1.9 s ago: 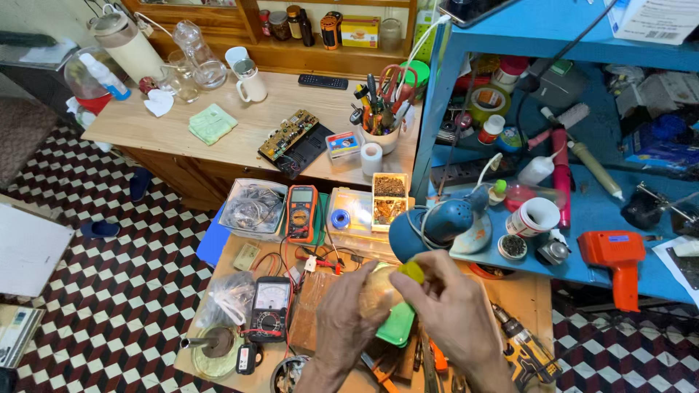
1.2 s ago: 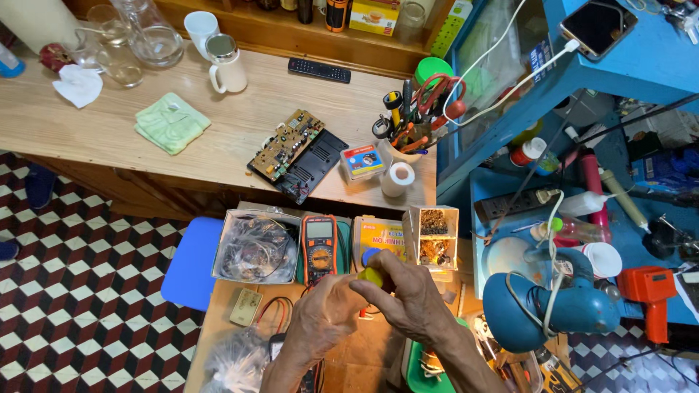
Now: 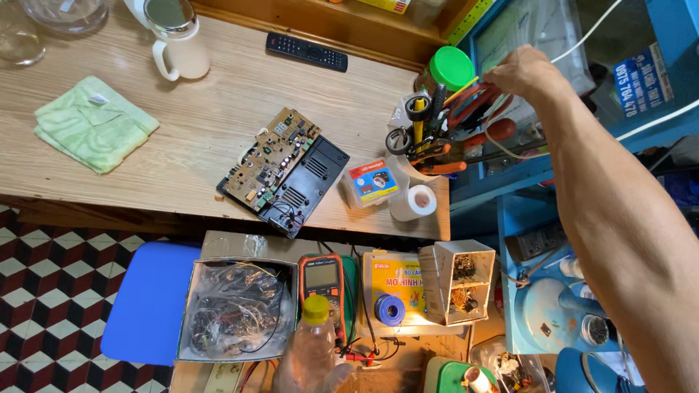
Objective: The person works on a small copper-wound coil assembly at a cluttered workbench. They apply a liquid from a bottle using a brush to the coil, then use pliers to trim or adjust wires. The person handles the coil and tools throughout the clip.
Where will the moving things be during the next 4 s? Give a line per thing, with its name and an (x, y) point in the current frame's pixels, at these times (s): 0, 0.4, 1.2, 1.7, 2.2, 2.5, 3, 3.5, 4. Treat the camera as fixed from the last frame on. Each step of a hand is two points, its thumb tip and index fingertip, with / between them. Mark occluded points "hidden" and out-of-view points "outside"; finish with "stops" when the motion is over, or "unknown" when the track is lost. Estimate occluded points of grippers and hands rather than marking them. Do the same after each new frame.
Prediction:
small clear plastic bottle: (313, 347) (300, 342) (297, 344) (301, 347) outside outside outside outside outside
yellow bottle cap: (316, 308) (301, 302) (297, 305) (301, 309) outside outside outside outside outside
long green paintbrush: hidden hidden (472, 95) (501, 63) (563, 330) outside outside outside outside
left hand: (333, 358)/(306, 306) (330, 351)/(302, 300) (330, 353)/(301, 308) (336, 363)/(311, 325) outside outside outside outside outside
right hand: (484, 78)/(496, 80) (484, 90)/(493, 84) (489, 84)/(489, 80) (539, 30)/(538, 30) outside outside outside outside outside

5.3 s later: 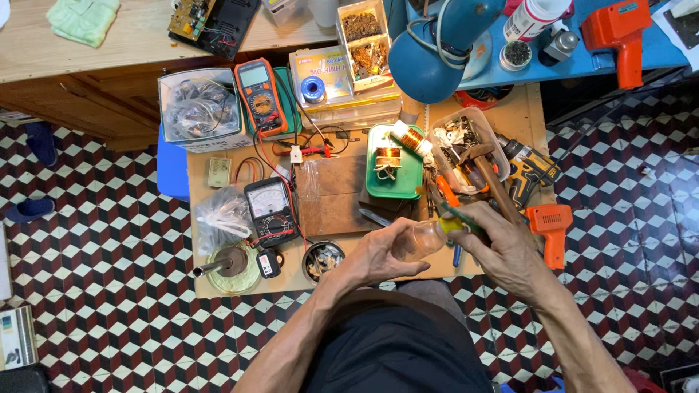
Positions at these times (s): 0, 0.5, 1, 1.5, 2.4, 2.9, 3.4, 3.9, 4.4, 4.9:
small clear plastic bottle: (417, 241) (414, 228) (421, 224) (423, 208) (350, 175) (357, 179) (364, 176) (372, 175) (351, 175) (336, 182)
yellow bottle cap: (449, 227) (454, 211) (478, 186) (587, 92) (556, 71) stops
long green paintbrush: (459, 215) (441, 198) (485, 181) (593, 83) (574, 157) (510, 141) (423, 163) (454, 162) (481, 156) (474, 159)
left hand: (423, 267)/(419, 230) (420, 255)/(409, 219) (411, 222)/(428, 230) (419, 226)/(418, 205) (362, 186)/(340, 164) (365, 193)/(349, 169) (366, 190)/(352, 165) (369, 192)/(359, 163) (356, 187)/(341, 164) (347, 192)/(327, 174)
right hand: (453, 233)/(446, 218) (452, 229)/(447, 207) (475, 211)/(460, 183) (561, 97)/(566, 105) (586, 149)/(568, 157) (459, 149)/(453, 152) (409, 166)/(405, 162) (451, 159)/(443, 159) (495, 151)/(489, 152) (488, 154)/(483, 157)

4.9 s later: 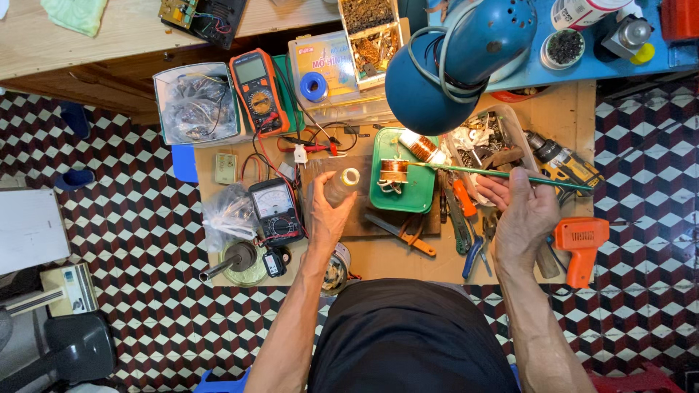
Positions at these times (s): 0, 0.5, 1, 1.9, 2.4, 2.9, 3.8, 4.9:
long green paintbrush: (502, 175) (494, 174) (494, 176) (494, 178) (492, 183) (491, 185) stops
left hand: (354, 194)/(332, 174) (351, 189)/(329, 172) (351, 186)/(331, 170) (354, 204)/(322, 184) (413, 179)/(373, 163) (406, 174)/(387, 167) (399, 172)/(392, 167) (392, 172)/(395, 171)
right hand: (520, 172)/(514, 171) (513, 171)/(507, 170) (513, 174)/(507, 172) (509, 175)/(504, 174) (489, 180)/(498, 178) (491, 184)/(488, 179) stops

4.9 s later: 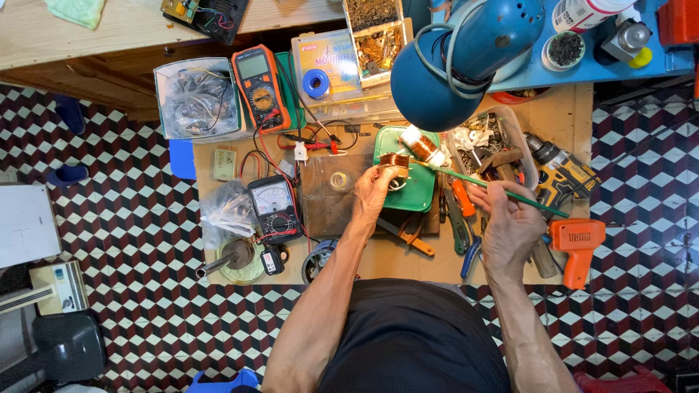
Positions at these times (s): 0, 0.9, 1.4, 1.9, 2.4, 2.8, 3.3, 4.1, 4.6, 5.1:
long green paintbrush: (489, 187) (471, 190) (473, 196) (481, 199) (485, 197) (490, 201) (494, 201) (486, 202) (485, 196) (482, 194)
left hand: (393, 169)/(396, 169) (414, 180)/(387, 164) (416, 182)/(388, 165) stops
right hand: (496, 184)/(492, 182) (461, 188)/(461, 181) (470, 195)/(471, 189) (482, 198)/(482, 190) (483, 197)/(484, 191) (491, 199)/(491, 193) (494, 200)/(494, 194) (486, 200)/(486, 194) (479, 192)/(479, 187) (477, 192)/(477, 189)

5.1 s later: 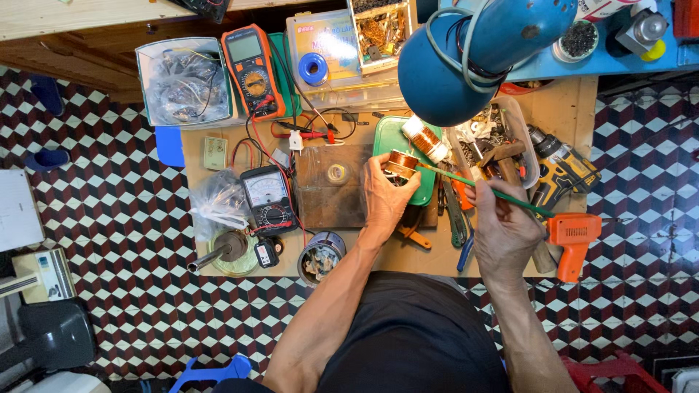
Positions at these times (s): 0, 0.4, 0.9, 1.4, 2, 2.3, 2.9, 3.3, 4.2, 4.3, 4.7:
long green paintbrush: (486, 189) (461, 193) (474, 198) (461, 196) (484, 201) (431, 203) (343, 172) (353, 179) (400, 207) (420, 207) (509, 201)
left hand: (418, 176)/(387, 156) (419, 174)/(386, 157) (421, 173)/(385, 157) (425, 172)/(384, 157) (410, 168)/(383, 159) (376, 208)/(356, 201) (341, 183)/(317, 164) (334, 188)/(315, 163) (347, 185)/(329, 163) (346, 182)/(328, 163) (347, 183)/(316, 162)
right hand: (481, 187)/(481, 184) (451, 192)/(456, 187) (469, 192)/(470, 188) (455, 186)/(456, 184) (482, 197)/(482, 193) (426, 197)/(430, 189) (334, 176)/(340, 172) (337, 182)/(343, 176) (392, 210)/(391, 201) (418, 210)/(413, 200) (517, 200)/(512, 194)

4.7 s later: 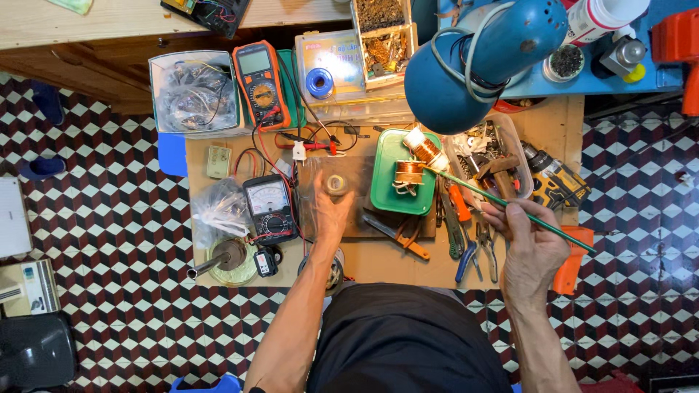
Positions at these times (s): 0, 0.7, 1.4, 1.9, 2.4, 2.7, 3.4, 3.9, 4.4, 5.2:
long green paintbrush: (508, 206) (500, 199) (502, 202) (491, 203) (496, 204) (488, 203) (492, 206) (481, 204) (485, 211) (455, 209)
short copper coil with wire leads: (408, 174) (411, 172) (403, 173) (401, 172) (394, 173) (395, 173) (393, 177) (399, 179) (395, 177) (398, 182)
left hand: (350, 192)/(321, 171) (433, 186)/(391, 160) (417, 180)/(390, 172) (411, 176)/(393, 174) (394, 177)/(392, 176) (395, 178)/(388, 176) (408, 188)/(383, 167) (415, 195)/(390, 166) (406, 188)/(384, 163) (409, 196)/(381, 155)
right hand: (516, 205)/(510, 201) (507, 197)/(501, 194) (510, 203)/(505, 197) (492, 202)/(488, 195) (504, 202)/(500, 197) (487, 201)/(484, 194) (494, 207)/(491, 199) (477, 202)/(476, 197) (485, 212)/(484, 205) (447, 207)/(448, 198)

